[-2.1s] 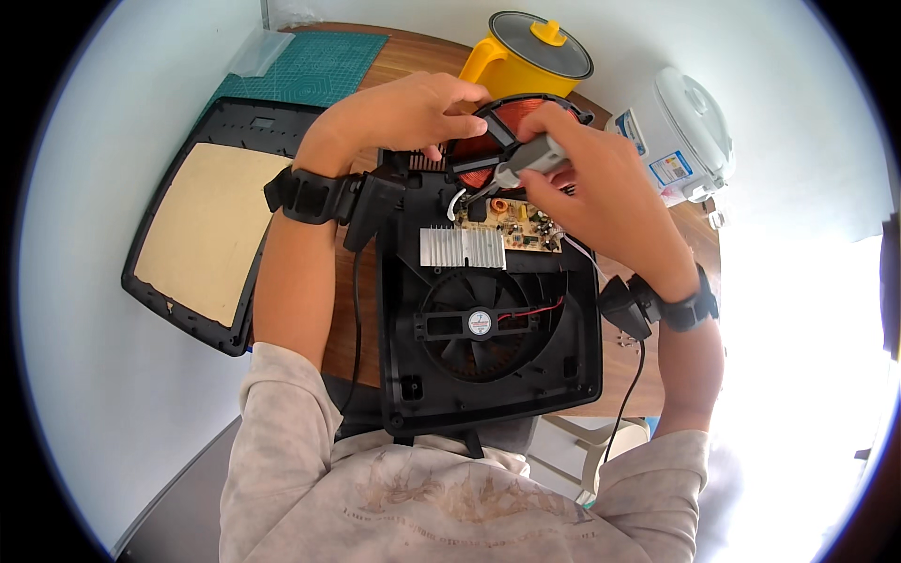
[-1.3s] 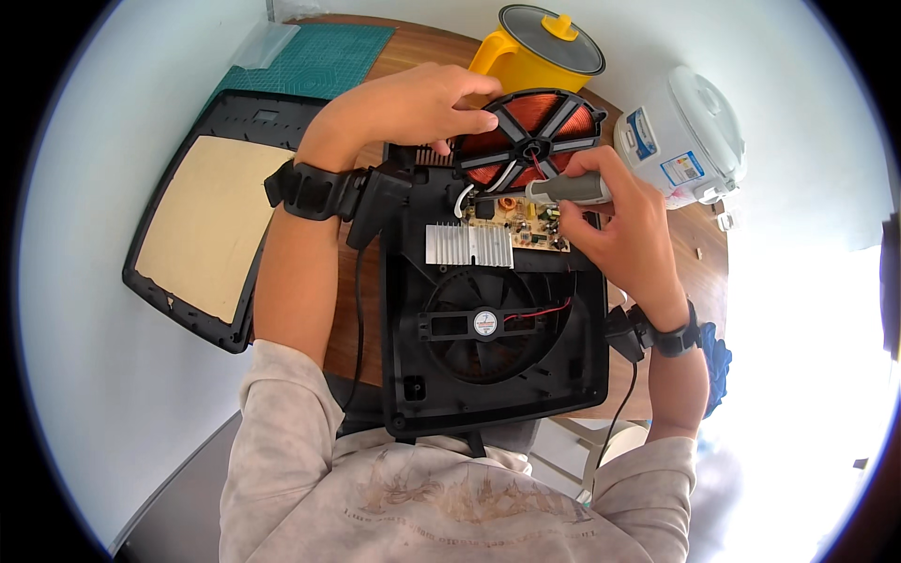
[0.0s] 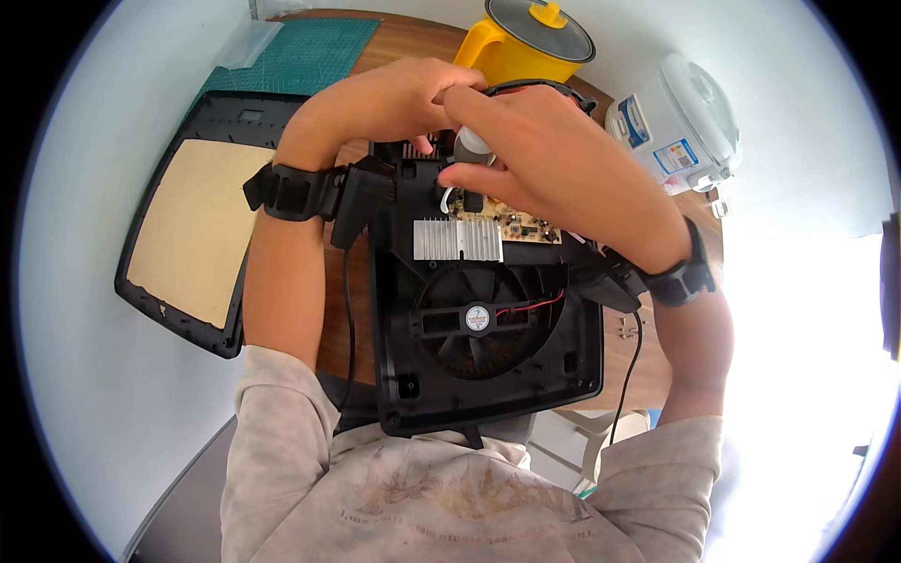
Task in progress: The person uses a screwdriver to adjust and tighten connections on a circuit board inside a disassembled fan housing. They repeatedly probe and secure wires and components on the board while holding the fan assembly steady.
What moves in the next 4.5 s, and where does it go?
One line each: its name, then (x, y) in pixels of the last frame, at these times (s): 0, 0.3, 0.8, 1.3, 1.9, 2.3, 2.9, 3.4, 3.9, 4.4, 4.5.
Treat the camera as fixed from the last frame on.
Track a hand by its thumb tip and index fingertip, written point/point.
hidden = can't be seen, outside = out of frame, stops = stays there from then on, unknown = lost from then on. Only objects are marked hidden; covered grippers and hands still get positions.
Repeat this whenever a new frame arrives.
gray-handled screwdriver: (473, 149) (486, 147) (517, 152) (544, 160) (548, 166) (544, 170) (543, 172) (515, 186) (489, 165) (466, 178) (471, 183)
copper coil in round black frame: (532, 93) (490, 101) (514, 128) (516, 135) (518, 133) (518, 133) (518, 134) (516, 135) (515, 108) (491, 114) (492, 114)
right hand: (452, 178)/(458, 117) (454, 141)/(509, 106) (519, 159)/(528, 119) (559, 155)/(574, 133) (568, 157)/(582, 147) (566, 159)/(580, 149) (561, 166)/(581, 154) (532, 189)/(535, 158) (504, 183)/(492, 147) (475, 149)/(511, 131) (472, 144)/(514, 133)

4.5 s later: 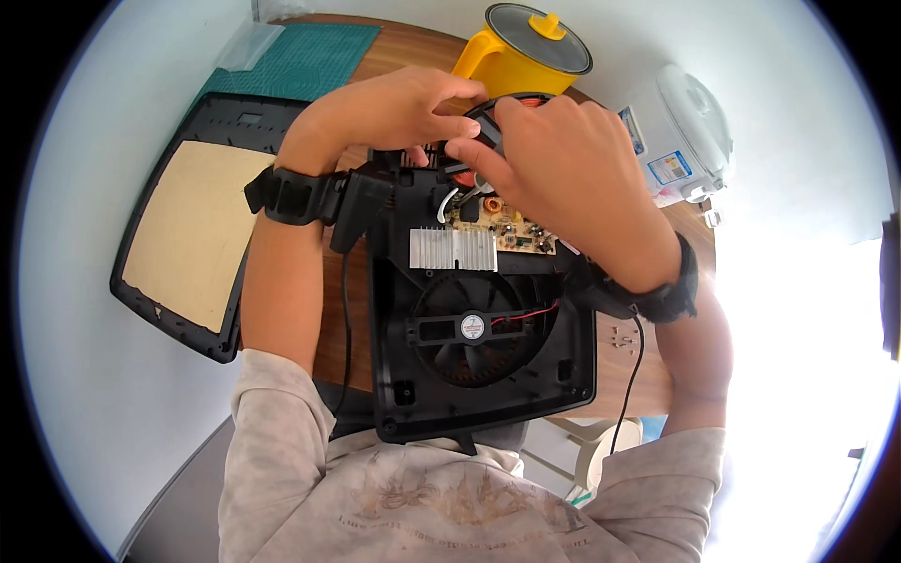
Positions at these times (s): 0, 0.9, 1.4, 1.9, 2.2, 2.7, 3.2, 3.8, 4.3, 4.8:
gray-handled screwdriver: (469, 193) (537, 190) (539, 182) (506, 172) (507, 168) (483, 188) (494, 188) (537, 183) (539, 177) (534, 174)
copper coil in round black frame: (490, 124) (516, 145) (516, 143) (501, 135) (502, 138) (515, 125) (514, 129) (516, 145) stops
right hand: (471, 154)/(512, 143) (582, 209)/(560, 188) (585, 195)/(564, 177) (552, 176)/(524, 164) (554, 174)/(525, 151) (506, 200)/(503, 181) (496, 186)/(521, 186) (563, 196)/(557, 170) (568, 187)/(554, 163) (558, 184)/(548, 158)

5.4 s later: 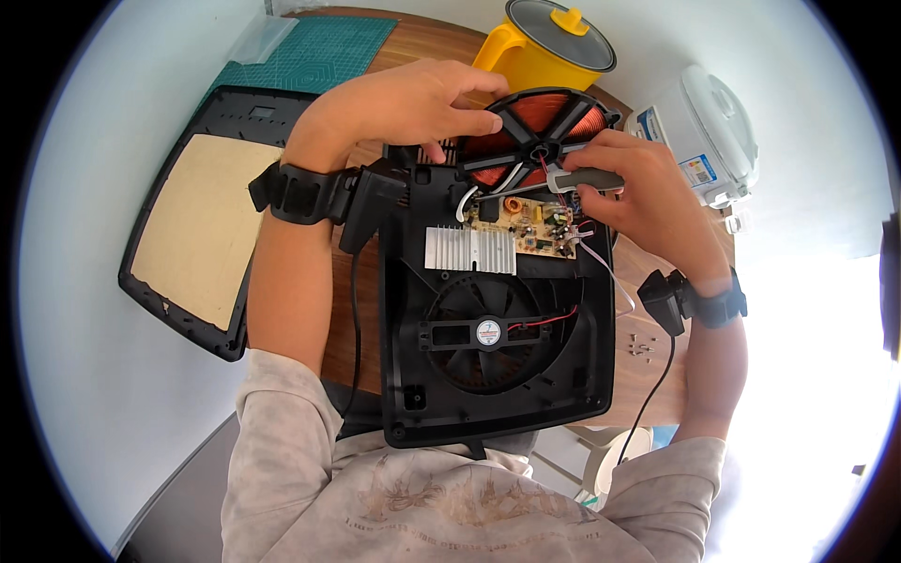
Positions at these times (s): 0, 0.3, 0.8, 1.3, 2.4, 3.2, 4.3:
gray-handled screwdriver: (559, 182) (560, 184) (564, 188) (558, 188) (503, 200) (560, 208) (552, 209)
right hand: (585, 194)/(575, 163) (585, 193)/(574, 165) (590, 199)/(580, 174) (587, 200)/(570, 177) (530, 214)/(542, 211) (570, 217)/(581, 205) (560, 215)/(566, 201)

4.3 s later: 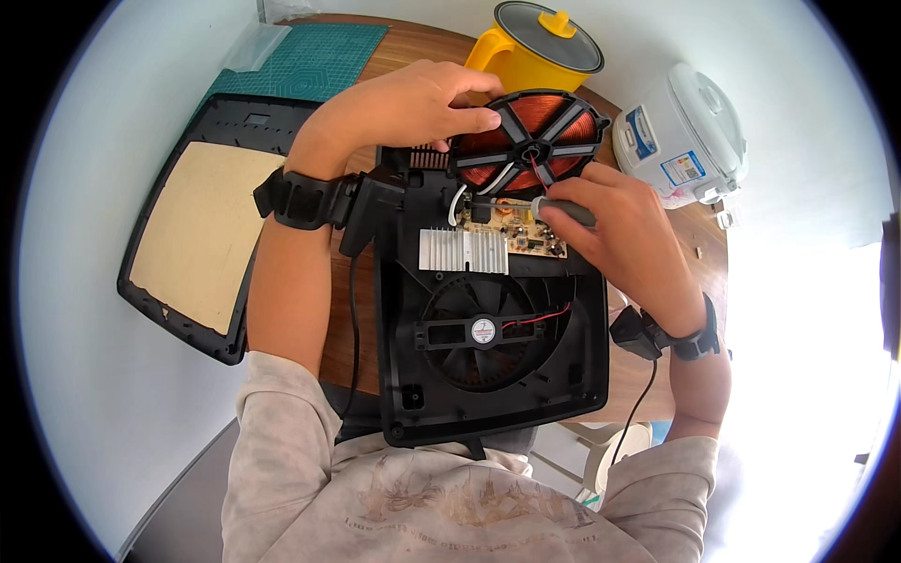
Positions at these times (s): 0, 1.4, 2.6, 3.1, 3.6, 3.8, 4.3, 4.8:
gray-handled screwdriver: (542, 208) (492, 208) (665, 247) (644, 217) (621, 213) (617, 175) (605, 187) (603, 191)
copper coil in round black frame: (529, 145) (528, 137) (514, 141) (509, 139) (507, 138) (509, 135) (539, 143) (539, 143)
left hand: (494, 119)/(492, 94) (493, 124)/(491, 97) (453, 186)/(435, 160) (446, 186)/(434, 177) (449, 184)/(432, 180) (454, 182)/(439, 180) (460, 214)/(446, 203) (517, 255)/(532, 210)
right hand: (550, 214)/(555, 200) (514, 223)/(509, 202) (692, 272)/(680, 248) (661, 246)/(642, 225) (584, 214)/(589, 224) (588, 190)/(589, 157) (586, 186)/(577, 191) (582, 195)/(573, 182)

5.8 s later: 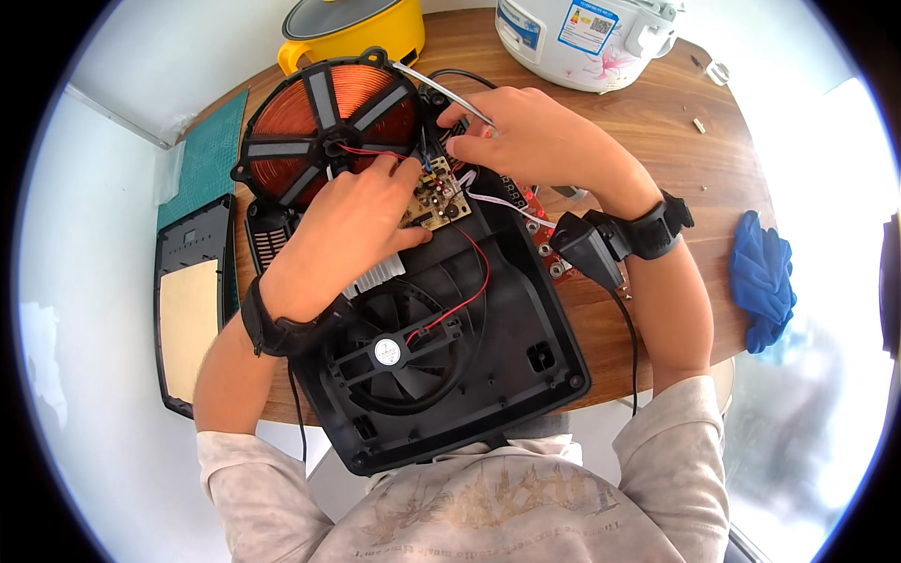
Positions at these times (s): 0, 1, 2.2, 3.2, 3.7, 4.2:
gray-handled screwdriver: (487, 122) (501, 114) (682, 232) (666, 228) (653, 225) (653, 225)
left hand: (414, 234)/(404, 185) (416, 234)/(407, 184) (388, 281)/(391, 225) (408, 285)/(417, 226) (393, 242)/(408, 225) (370, 240)/(400, 225)
right hand: (453, 145)/(451, 124) (461, 135)/(465, 119) (681, 217)/(677, 189) (555, 153)/(546, 144) (486, 197)/(476, 191) (483, 202)/(470, 201)

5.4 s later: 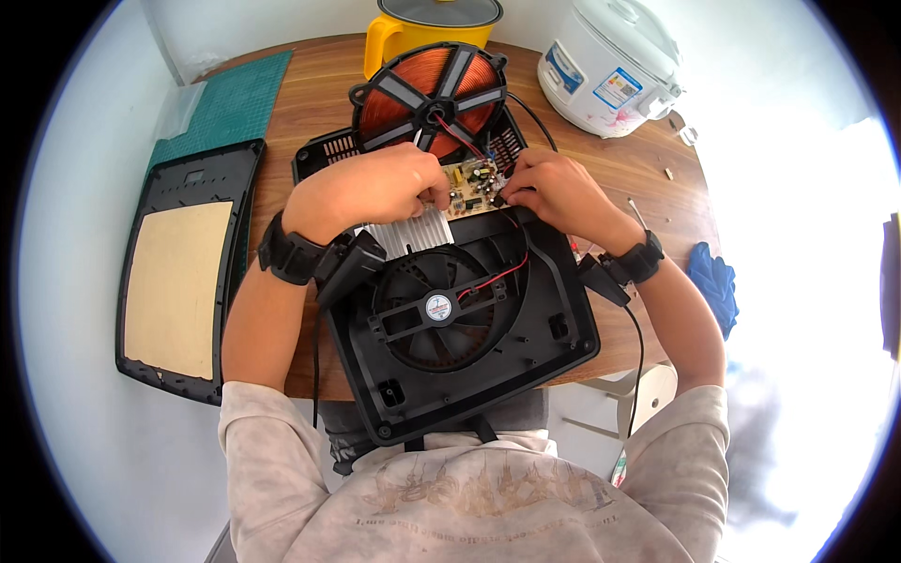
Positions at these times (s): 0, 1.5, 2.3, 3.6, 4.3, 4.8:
gray-handled screwdriver: (645, 228) hidden (651, 251) (629, 164) (602, 162) (601, 169)
left hand: (416, 210)/(439, 201) (417, 207)/(431, 201) (496, 201)/(492, 197) (490, 198)/(487, 192) (492, 203)/(491, 197) (491, 205)/(492, 197)
right hand: (515, 199)/(509, 196) (608, 188)/(600, 173) (654, 271)/(661, 254) (623, 140)/(639, 121) (596, 141)/(616, 123) (583, 149)/(606, 128)

